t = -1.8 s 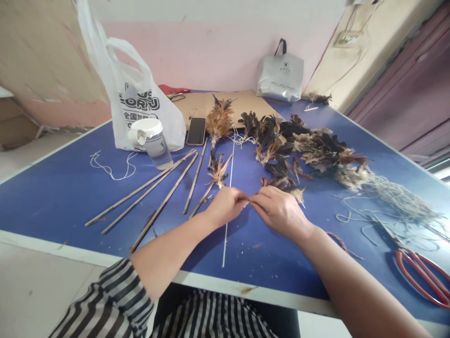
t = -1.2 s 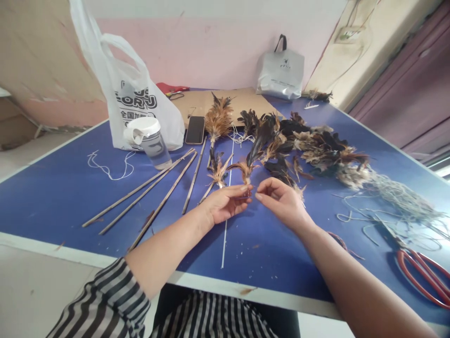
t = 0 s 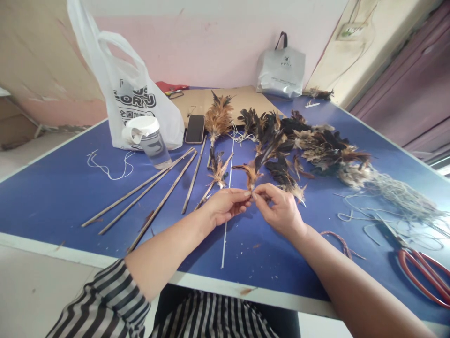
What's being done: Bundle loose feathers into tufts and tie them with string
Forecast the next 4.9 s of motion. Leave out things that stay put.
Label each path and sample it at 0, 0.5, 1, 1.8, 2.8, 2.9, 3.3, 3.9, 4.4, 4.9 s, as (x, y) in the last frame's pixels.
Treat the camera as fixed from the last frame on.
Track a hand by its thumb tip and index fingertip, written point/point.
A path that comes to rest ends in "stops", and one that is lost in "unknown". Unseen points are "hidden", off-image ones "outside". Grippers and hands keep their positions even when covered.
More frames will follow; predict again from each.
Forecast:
brown and black feather tuft: (255, 169) (255, 172) (257, 173) (256, 171) (264, 173) (264, 174) (270, 177) (260, 176) (259, 178) (261, 187)
left hand: (252, 195)/(254, 196) (247, 194)/(250, 194) (252, 195)/(252, 197) (247, 193)/(249, 192) (253, 192)/(253, 189) (255, 193)/(253, 187) (256, 193)/(254, 196) (248, 186)/(245, 188) (249, 188)/(247, 190) (256, 198)/(254, 200)
right hand: (255, 196)/(255, 196) (259, 199)/(252, 190) (256, 199)/(253, 197) (258, 199)/(251, 199) (259, 189)/(257, 191) (259, 189)/(257, 191) (258, 187)/(255, 192) (259, 199)/(256, 196) (255, 195)/(251, 198) (253, 193)/(254, 199)

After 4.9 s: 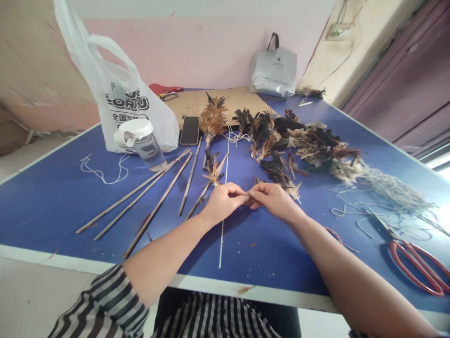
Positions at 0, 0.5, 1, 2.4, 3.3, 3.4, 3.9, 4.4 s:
brown and black feather tuft: (256, 186) (247, 205) (246, 193) (243, 188) (249, 188) stops
left hand: (251, 197)/(249, 199) (253, 202)/(247, 203) (256, 209)/(250, 205) (251, 206)/(245, 201) (244, 202)/(247, 202) (245, 203)/(247, 201) (241, 199)/(241, 201) (234, 199)/(237, 201)
right hand: (248, 192)/(249, 198) (250, 201)/(251, 205) (250, 198)/(257, 206) (253, 200)/(248, 201) (250, 204)/(241, 199) (250, 204)/(242, 199) (253, 203)/(250, 202) (255, 203)/(252, 203)

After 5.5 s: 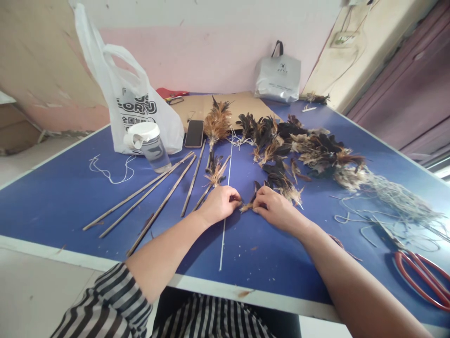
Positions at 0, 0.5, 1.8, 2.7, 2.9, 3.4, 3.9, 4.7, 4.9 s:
brown and black feather tuft: (253, 197) (246, 188) (240, 158) (233, 152) (228, 151) stops
large dark feather bunch: (281, 177) (281, 177) (281, 177) (281, 177) (281, 177) (281, 177) (287, 180) (253, 174) (257, 174)
left hand: (242, 204)/(241, 203) (251, 208)/(244, 213) (233, 175)/(229, 177) (224, 169)/(221, 171) (225, 169)/(221, 175) (269, 194)/(268, 191) (279, 200)/(289, 196) (265, 196)/(262, 202) (264, 196)/(262, 204)
right hand: (256, 207)/(256, 212) (252, 200)/(249, 203) (261, 190)/(259, 186) (303, 173)/(300, 172) (306, 184)/(305, 187) (295, 198)/(298, 198) (295, 186)/(300, 192) (262, 192)/(264, 191) (261, 191)/(264, 194)

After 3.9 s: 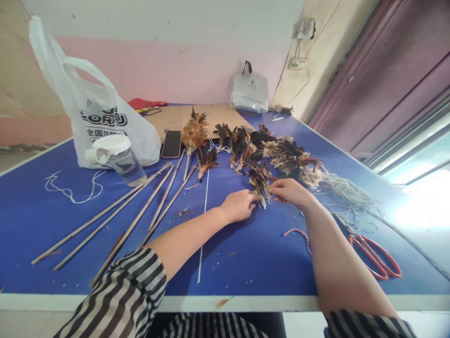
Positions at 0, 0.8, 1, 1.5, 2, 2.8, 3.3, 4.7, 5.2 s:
large dark feather bunch: (259, 184) (227, 181) (230, 181) (242, 180) (242, 177) (242, 176) (238, 176) (248, 175) (239, 180)
left hand: (253, 203)/(262, 198) (238, 200)/(237, 207) (237, 201)/(236, 209) (237, 203)/(236, 201) (236, 199)/(236, 201) (236, 197)/(236, 200) (233, 198)/(235, 200) (237, 201)/(242, 206) (233, 207)/(241, 207)
right hand: (266, 189)/(271, 193) (236, 198)/(239, 196) (234, 196)/(239, 198) (236, 195)/(237, 196) (236, 194)/(238, 196) (236, 192)/(239, 195) (235, 194)/(235, 194) (241, 191)/(250, 198) (234, 196)/(244, 205)

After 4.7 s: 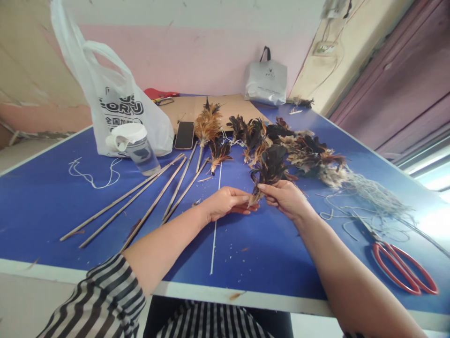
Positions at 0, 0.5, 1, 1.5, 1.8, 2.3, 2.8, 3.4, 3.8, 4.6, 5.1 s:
large dark feather bunch: (268, 170) (257, 176) (252, 180) (227, 167) (236, 172) (230, 169) (235, 168) (229, 170) (234, 173) (220, 168) (217, 159)
left hand: (254, 197)/(259, 202) (249, 203)/(257, 204) (257, 204)/(257, 209) (240, 183)/(242, 185) (247, 188)/(249, 191) (242, 184)/(242, 186) (248, 189)/(249, 190) (242, 188)/(245, 188) (245, 192)/(249, 193) (232, 180)/(234, 181) (226, 173)/(229, 173)
right hand: (259, 186)/(268, 195) (251, 191)/(260, 202) (249, 195)/(256, 205) (243, 203)/(246, 183) (242, 203)/(250, 189) (246, 197)/(246, 197) (248, 191)/(255, 194) (252, 189)/(254, 193) (247, 191)/(249, 196) (250, 190)/(245, 184) (237, 184)/(234, 184)

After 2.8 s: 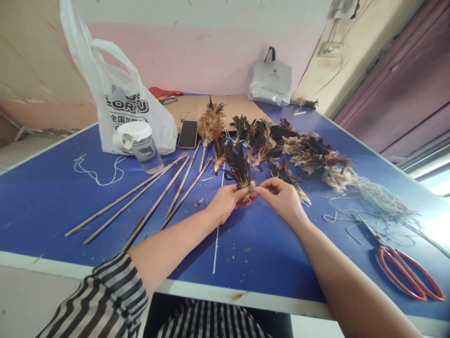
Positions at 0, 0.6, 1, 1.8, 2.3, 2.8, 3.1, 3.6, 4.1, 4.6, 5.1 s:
large dark feather bunch: (239, 168) (232, 170) (238, 173) (224, 168) (220, 159) (217, 156) (232, 166) (222, 163) (226, 162) (239, 159) (236, 160)
left hand: (252, 189)/(253, 190) (245, 189)/(248, 189) (248, 192)/(253, 194) (235, 181)/(238, 181) (230, 173)/(233, 173) (228, 171)/(230, 173) (241, 185)/(244, 185) (239, 181)/(240, 181) (245, 184)/(245, 185) (249, 186)/(253, 185) (249, 186)/(253, 184)
right hand: (252, 191)/(258, 194) (255, 190)/(257, 193) (250, 191)/(252, 196) (253, 191)/(248, 184) (240, 184)/(237, 184) (242, 189)/(240, 191) (250, 186)/(245, 184) (244, 193)/(245, 188) (244, 194)/(244, 196) (243, 196)/(247, 202) (248, 191)/(242, 192)

